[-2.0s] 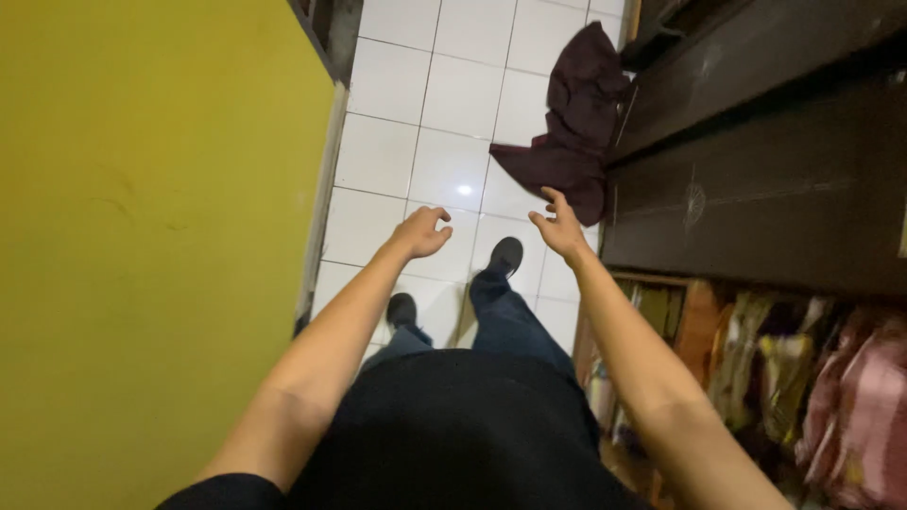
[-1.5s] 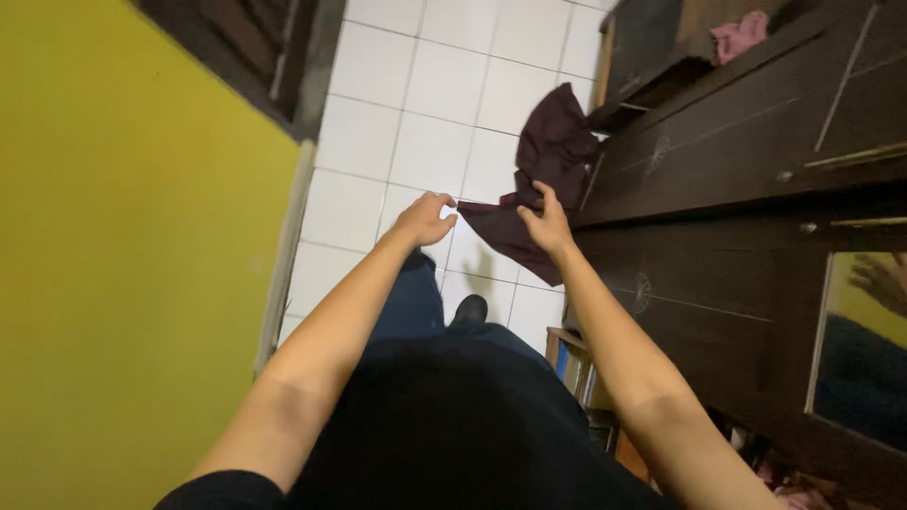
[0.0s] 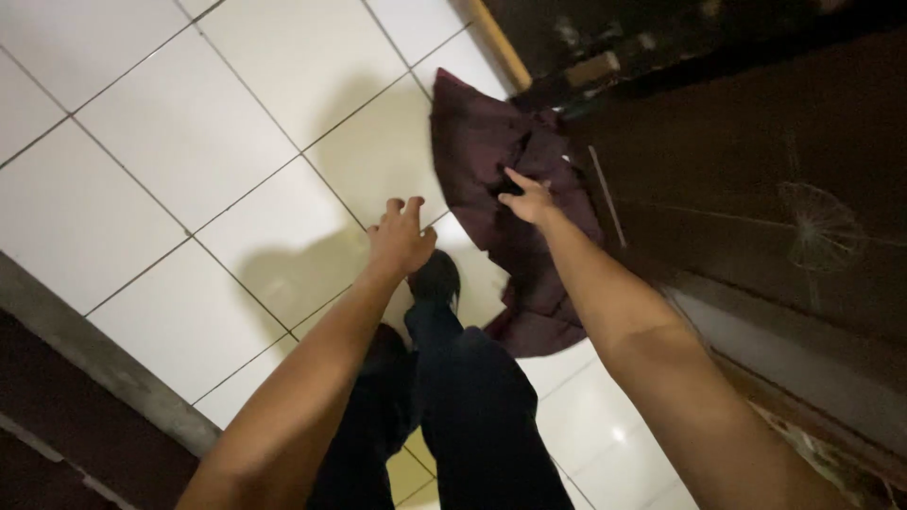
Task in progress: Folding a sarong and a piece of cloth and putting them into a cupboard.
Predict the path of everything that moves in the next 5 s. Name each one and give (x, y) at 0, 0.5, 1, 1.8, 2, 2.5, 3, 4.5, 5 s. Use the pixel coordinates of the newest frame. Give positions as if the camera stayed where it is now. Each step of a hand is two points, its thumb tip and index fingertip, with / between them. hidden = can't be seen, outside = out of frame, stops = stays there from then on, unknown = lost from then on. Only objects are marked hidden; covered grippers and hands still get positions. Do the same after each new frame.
maroon sarong with red stripe: (527, 220) (513, 224) (411, 200) hidden hidden hidden hidden hidden hidden
left hand: (429, 234)/(418, 202) (389, 219)/(385, 209) (298, 152)/(310, 141) unknown
right hand: (500, 196)/(509, 167) (485, 178)/(482, 171) (326, 258)/(301, 231) unknown

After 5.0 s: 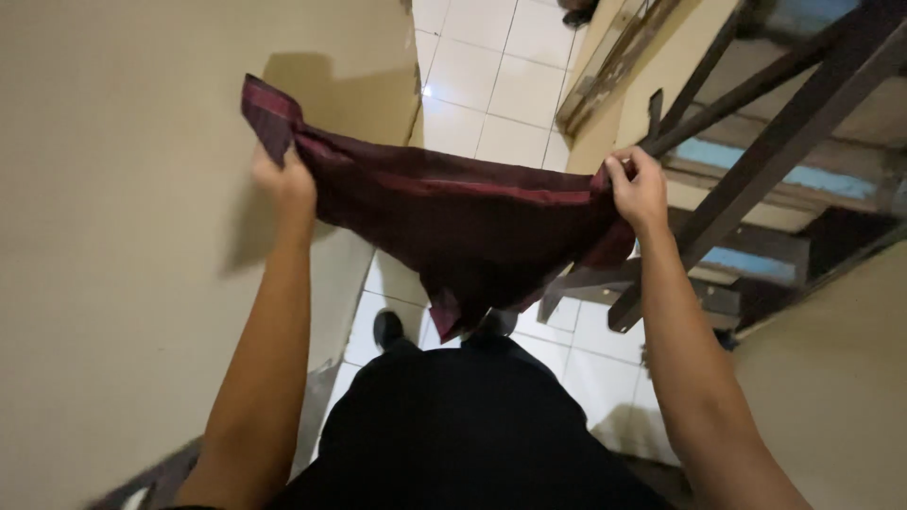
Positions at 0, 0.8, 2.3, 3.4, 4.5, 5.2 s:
maroon sarong with red stripe: (453, 220) (480, 202) outside outside outside outside
left hand: (292, 143)/(286, 127) (323, 128)/(336, 163) outside outside outside outside
right hand: (621, 156)/(619, 158) (595, 186)/(574, 176) outside outside outside outside

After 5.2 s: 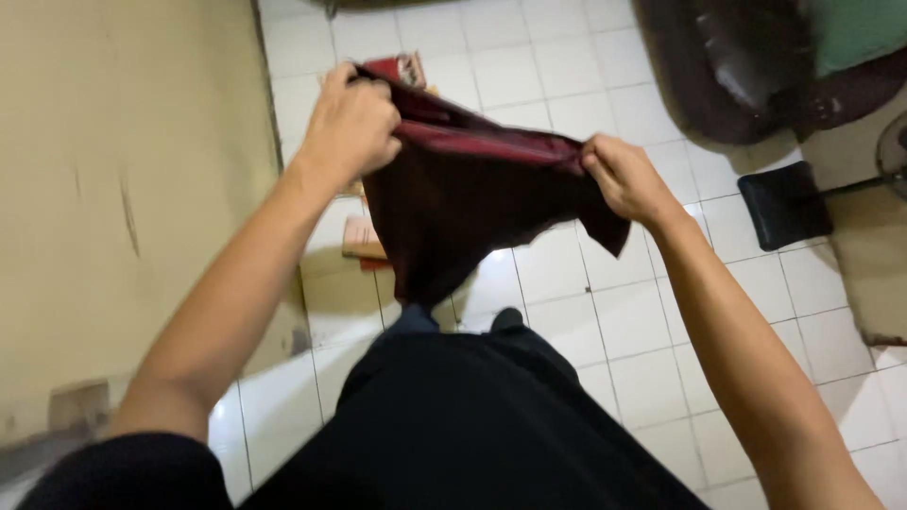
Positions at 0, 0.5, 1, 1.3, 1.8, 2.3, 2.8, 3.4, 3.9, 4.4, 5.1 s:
maroon sarong with red stripe: (465, 187) (463, 205) (426, 259) (400, 285) (359, 297) (368, 299) (330, 288) (305, 259) (351, 222) (431, 120) (480, 166)
left hand: (391, 141)/(385, 129) (411, 185)/(383, 115) (354, 242)/(370, 228) (350, 274)/(343, 270) (262, 320)/(239, 322) (282, 335)/(248, 340) (231, 317)/(199, 307) (170, 302)/(149, 304) (225, 266)/(207, 266) (377, 182)/(333, 170) (409, 243)/(399, 248)
right hand: (585, 163)/(585, 164) (583, 219)/(585, 213) (495, 246)/(487, 230) (410, 293)/(403, 236) (396, 268)/(371, 264) (413, 271)/(388, 268) (407, 261)/(380, 249) (421, 180)/(404, 174) (441, 128)/(441, 133) outside/(434, 1) (505, 23)/(486, 38)

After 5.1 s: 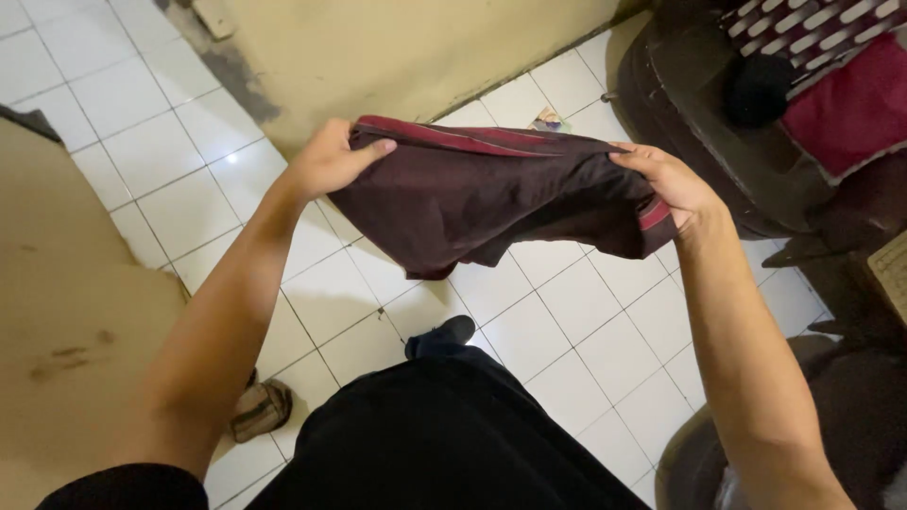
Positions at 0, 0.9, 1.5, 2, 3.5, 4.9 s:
maroon sarong with red stripe: (489, 191) (346, 368) (352, 359) (395, 341) (437, 297) (228, 272)
left hand: (392, 150)/(388, 152) (344, 395)/(351, 351) (280, 312)/(311, 278) (329, 345)/(382, 340) (377, 299)/(410, 268) (172, 272)/(179, 256)
right hand: (615, 154)/(598, 151) (380, 349)/(365, 344) (418, 328)/(419, 289) (427, 285)/(436, 255) (459, 223)/(437, 231) (283, 228)/(280, 224)

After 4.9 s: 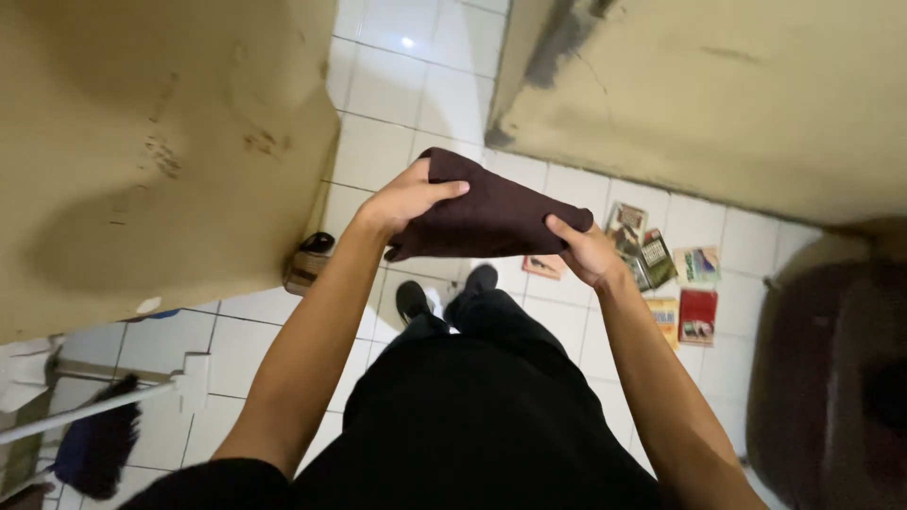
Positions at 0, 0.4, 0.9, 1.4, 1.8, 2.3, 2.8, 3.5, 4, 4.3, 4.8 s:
maroon sarong with red stripe: (485, 215) (415, 132) outside outside outside outside outside outside outside outside outside
left hand: (465, 190)/(470, 177) (389, 95)/(393, 93) outside outside outside outside outside outside outside outside outside
right hand: (551, 219)/(539, 207) (499, 104)/(499, 95) outside outside outside outside outside outside outside outside outside

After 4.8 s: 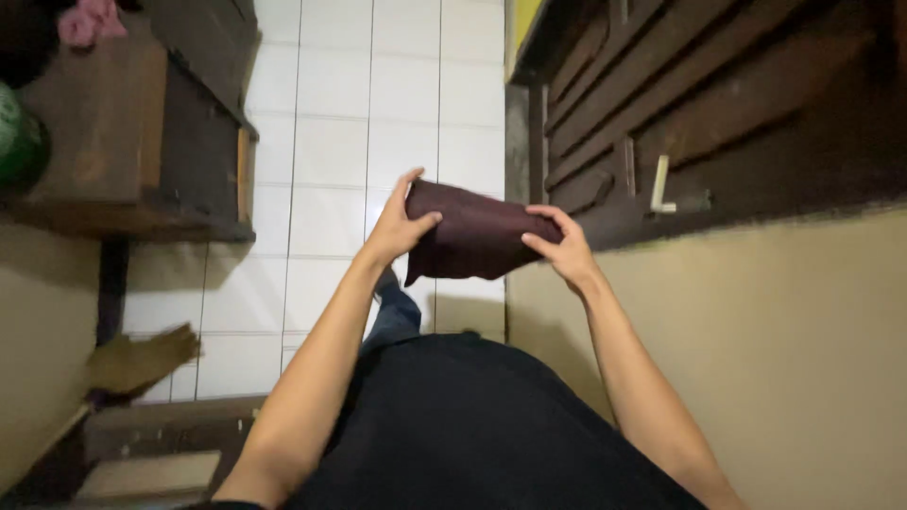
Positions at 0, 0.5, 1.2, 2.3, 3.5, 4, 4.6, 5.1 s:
maroon sarong with red stripe: (475, 234) (422, 138) outside outside outside outside outside outside
left hand: (436, 217)/(417, 169) (389, 145)/(372, 74) outside outside outside outside outside outside
right hand: (524, 239)/(527, 213) (472, 130)/(482, 102) outside outside outside outside outside outside

